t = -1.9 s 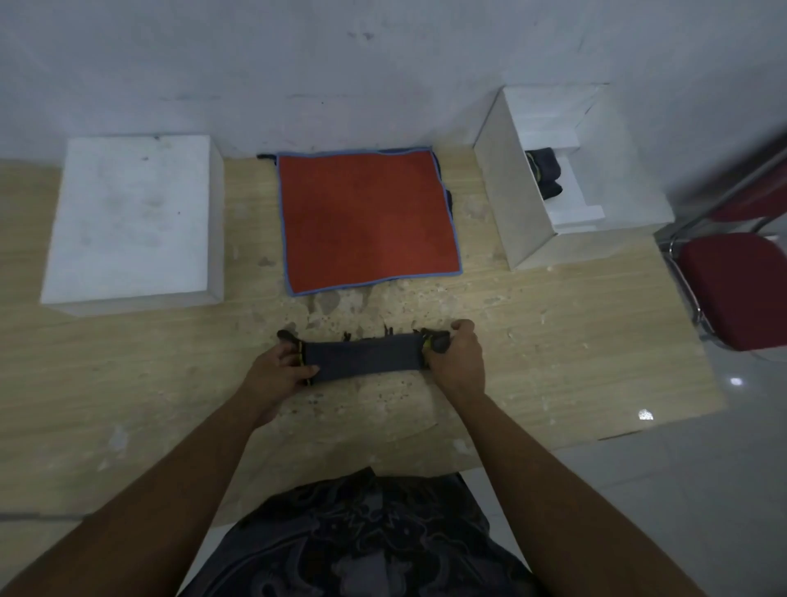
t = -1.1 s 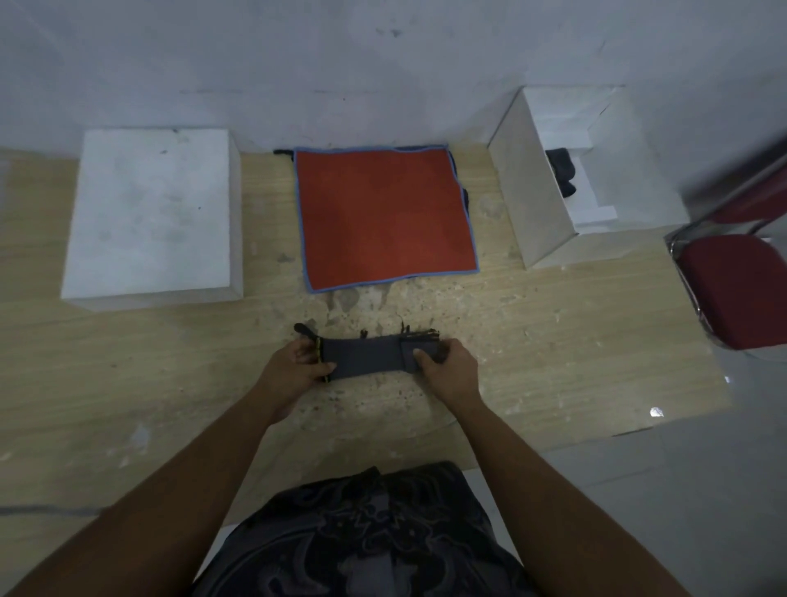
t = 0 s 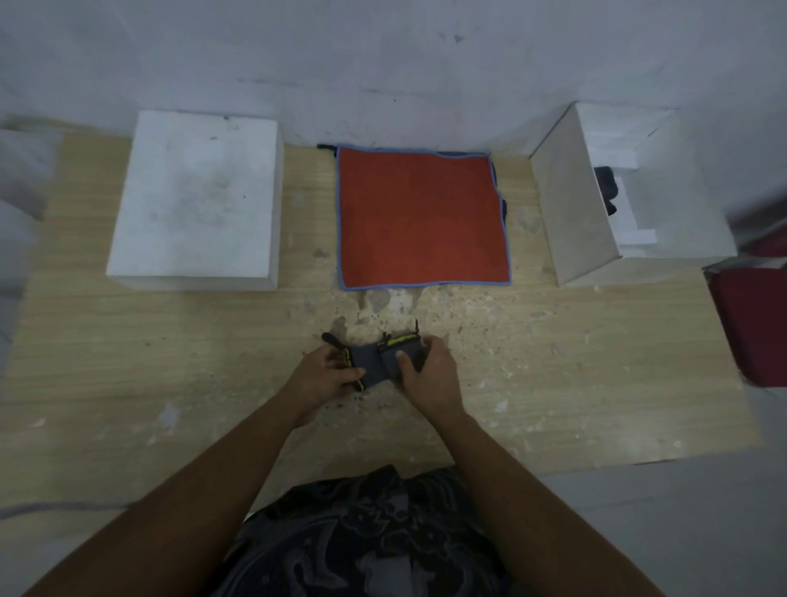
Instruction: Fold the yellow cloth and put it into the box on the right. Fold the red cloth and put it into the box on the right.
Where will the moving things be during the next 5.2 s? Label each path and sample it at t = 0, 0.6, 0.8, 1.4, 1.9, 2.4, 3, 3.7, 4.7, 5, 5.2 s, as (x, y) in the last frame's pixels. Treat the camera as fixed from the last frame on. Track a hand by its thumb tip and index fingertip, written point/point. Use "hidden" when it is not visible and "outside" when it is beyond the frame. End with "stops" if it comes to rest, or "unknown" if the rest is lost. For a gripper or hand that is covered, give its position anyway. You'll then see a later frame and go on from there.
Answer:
gray cloth with yellow inner side: (385, 361) (403, 325) (464, 297) (662, 202) (643, 170) (626, 177) (629, 185) stops
red cloth with blue trim: (422, 218) (422, 218) (422, 218) (422, 218) (422, 218) (422, 218) (422, 218) (422, 218) (439, 229) (443, 295) (441, 340)
left hand: (367, 372)/(359, 355) (415, 318)/(396, 323) (459, 300)/(441, 288) (613, 216)/(597, 207) (622, 188)/(597, 162) (614, 191)/(589, 166) (588, 199)/(569, 184) (401, 280)/(374, 289) (378, 283)/(370, 260) (387, 371)/(388, 366) (382, 415)/(373, 421)
right hand: (399, 350)/(420, 342) (423, 345)/(416, 336) (491, 306)/(503, 294) (687, 201)/(697, 199) (656, 181)/(652, 167) (620, 199)/(638, 169) (641, 174)/(646, 158) (499, 260)/(512, 252) (546, 246)/(546, 232) (534, 350)/(531, 336) (533, 396)/(550, 410)

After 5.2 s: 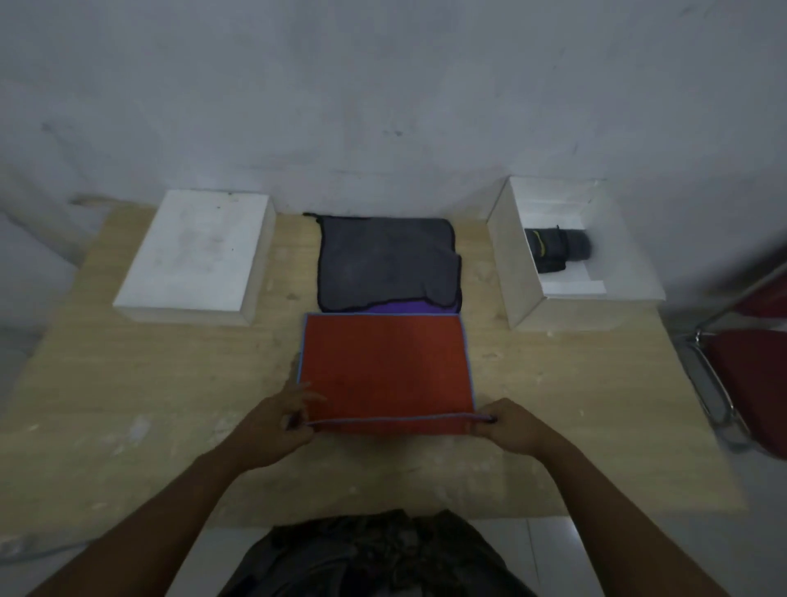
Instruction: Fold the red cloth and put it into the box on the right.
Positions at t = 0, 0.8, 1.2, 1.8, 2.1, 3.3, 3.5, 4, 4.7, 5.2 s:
red cloth with blue trim: (386, 373) (384, 384) (382, 387) (384, 388) (383, 394) (385, 384) (386, 385) (369, 386) (371, 388) (347, 387)
left hand: (311, 431)/(301, 434) (306, 354)/(301, 353) (306, 394)/(290, 398) (302, 407)/(289, 404) (300, 401)/(300, 398) (320, 369)/(298, 369) (315, 368)/(309, 372) (313, 373)/(309, 375) (309, 379)/(310, 376) (308, 380)/(310, 377)
right hand: (467, 427)/(479, 440) (463, 356)/(460, 356) (465, 389)/(476, 393) (465, 404)/(477, 406) (468, 411)/(468, 415) (445, 375)/(461, 385) (450, 378)/(465, 381) (414, 383)/(430, 371) (410, 385)/(438, 368) (368, 373)/(385, 363)

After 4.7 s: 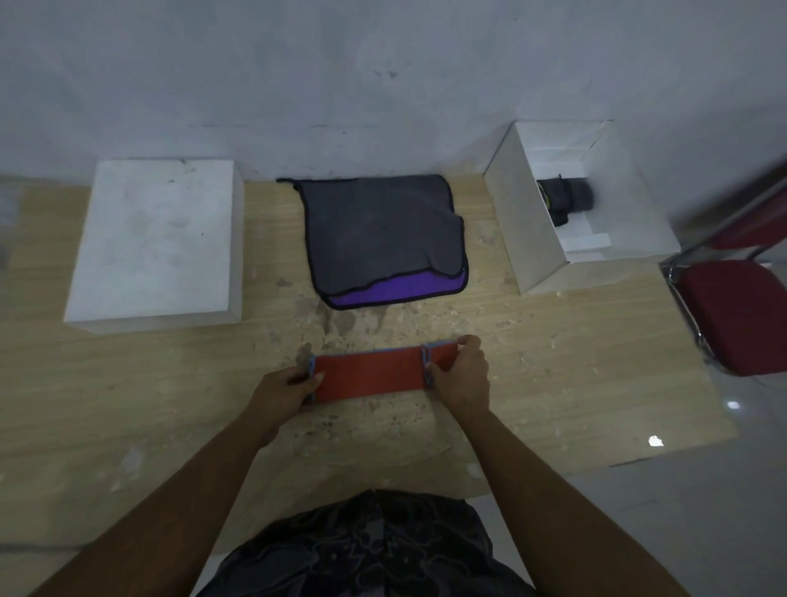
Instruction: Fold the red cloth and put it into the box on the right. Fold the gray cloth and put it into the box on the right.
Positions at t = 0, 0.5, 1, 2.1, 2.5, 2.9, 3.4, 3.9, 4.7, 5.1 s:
red cloth with blue trim: (385, 372) (358, 376) (363, 375) (345, 376) (419, 356) (514, 292) (615, 188) (542, 217) stops
left hand: (322, 375)/(320, 371) (322, 377)/(321, 372) (328, 380)/(326, 374) (339, 361)/(336, 368) (419, 347)/(402, 338) (499, 286)/(487, 285) (554, 205)/(541, 201) (560, 199)/(531, 189) (503, 221)/(491, 218) (391, 263)/(385, 268)
right hand: (431, 367)/(458, 345) (389, 364)/(403, 348) (392, 371)/(414, 359) (346, 374)/(357, 368) (407, 373)/(415, 345) (509, 302)/(505, 291) (612, 193)/(622, 186) (536, 214)/(544, 219) (574, 167)/(570, 176) (482, 210)/(490, 216)

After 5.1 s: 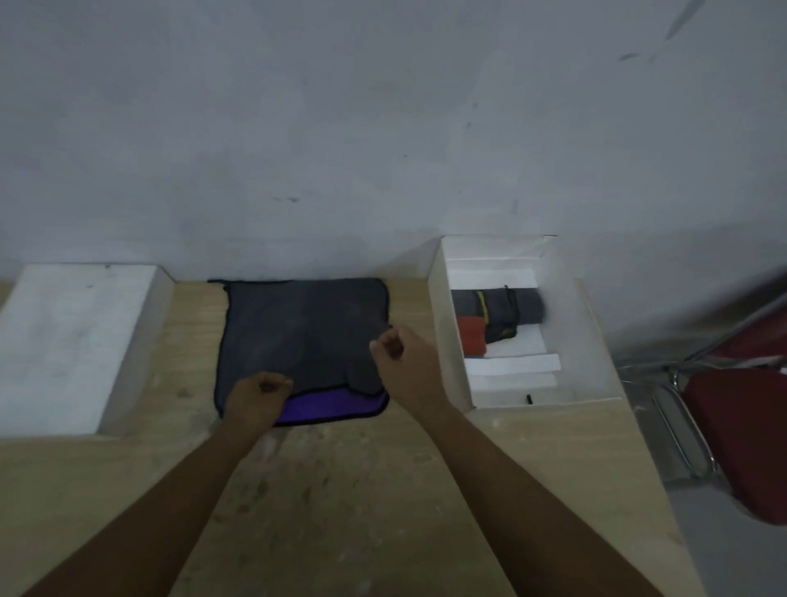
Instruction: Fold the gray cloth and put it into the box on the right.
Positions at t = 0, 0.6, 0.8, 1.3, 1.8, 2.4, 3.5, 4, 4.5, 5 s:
yellow cloth with gray back: (305, 338) (304, 336) (302, 331) (290, 358) (266, 524) (272, 531) (271, 517) (263, 539) (276, 509) (276, 506)
left hand: (288, 386)/(285, 388) (245, 412)/(245, 396) (230, 406)/(233, 395) (200, 422)/(186, 420) (159, 556)/(137, 578) (148, 524)/(157, 517) (166, 570)/(147, 581) (135, 552)/(138, 550) (156, 521)/(157, 513) (175, 518)/(163, 526)
right hand: (375, 342)/(383, 349) (368, 378)/(369, 375) (371, 360)/(371, 358) (380, 386)/(376, 377) (374, 558)/(379, 575) (372, 493)/(363, 487) (380, 528)/(382, 559) (383, 578)/(369, 556) (377, 491)/(381, 489) (348, 503)/(388, 501)

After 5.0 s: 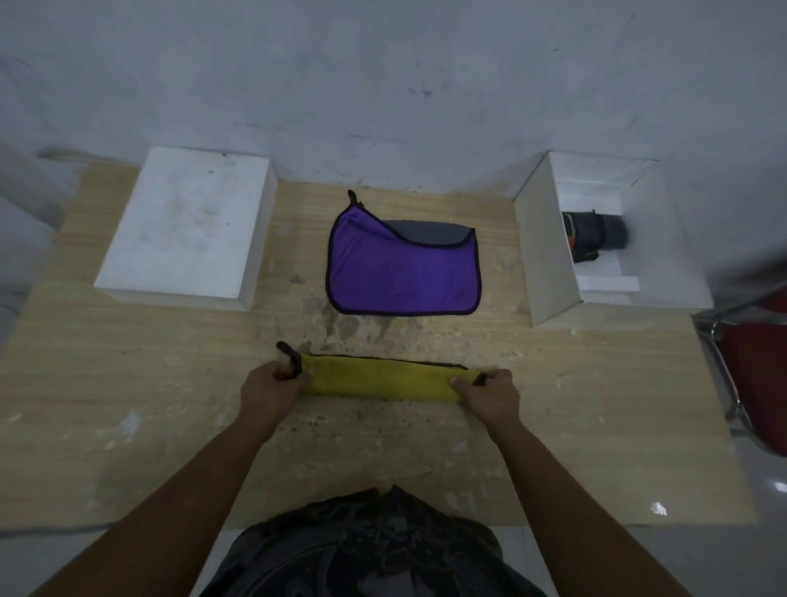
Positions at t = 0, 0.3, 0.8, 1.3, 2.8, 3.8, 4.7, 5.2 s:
yellow cloth with gray back: (386, 378) (388, 377) (375, 386) (365, 385) (325, 385) (463, 312) (601, 260) (587, 258)
left hand: (311, 373)/(299, 380) (306, 371)/(291, 364) (303, 389)/(286, 375) (303, 392)/(289, 376) (301, 386)/(286, 374) (450, 304)/(422, 280) (578, 240)/(554, 225) (578, 242)/(561, 228)
right hand: (451, 379)/(481, 384) (451, 379)/(459, 374) (452, 378)/(459, 374) (417, 390)/(447, 381) (340, 386)/(353, 365) (470, 321)/(477, 305) (615, 258)/(620, 249) (597, 261)/(606, 255)

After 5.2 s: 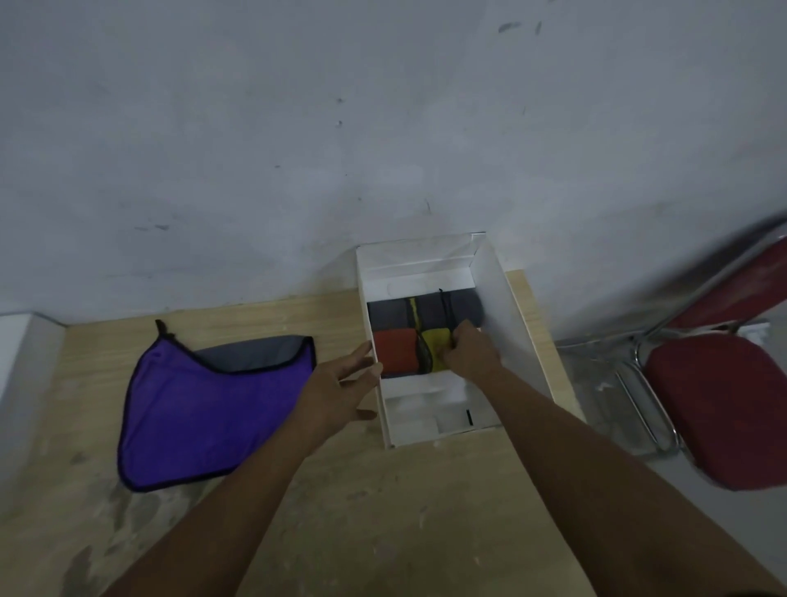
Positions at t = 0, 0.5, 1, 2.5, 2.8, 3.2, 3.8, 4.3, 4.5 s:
purple cloth with gray back: (214, 410) (214, 410) (214, 410) outside (206, 571) (212, 553) (201, 547) (205, 526) (202, 530)
left hand: (379, 366)/(372, 342) (330, 390)/(330, 380) (173, 479)/(170, 467) outside outside outside (88, 590)/(85, 591) (82, 580)/outside outside
right hand: (446, 352)/(456, 342) (411, 315)/(415, 319) (272, 455)/(270, 441) outside/(250, 568) (273, 571)/(271, 558) (276, 521)/(281, 511) (257, 515)/(267, 500) (286, 523)/(308, 505) (294, 543)/(307, 577)

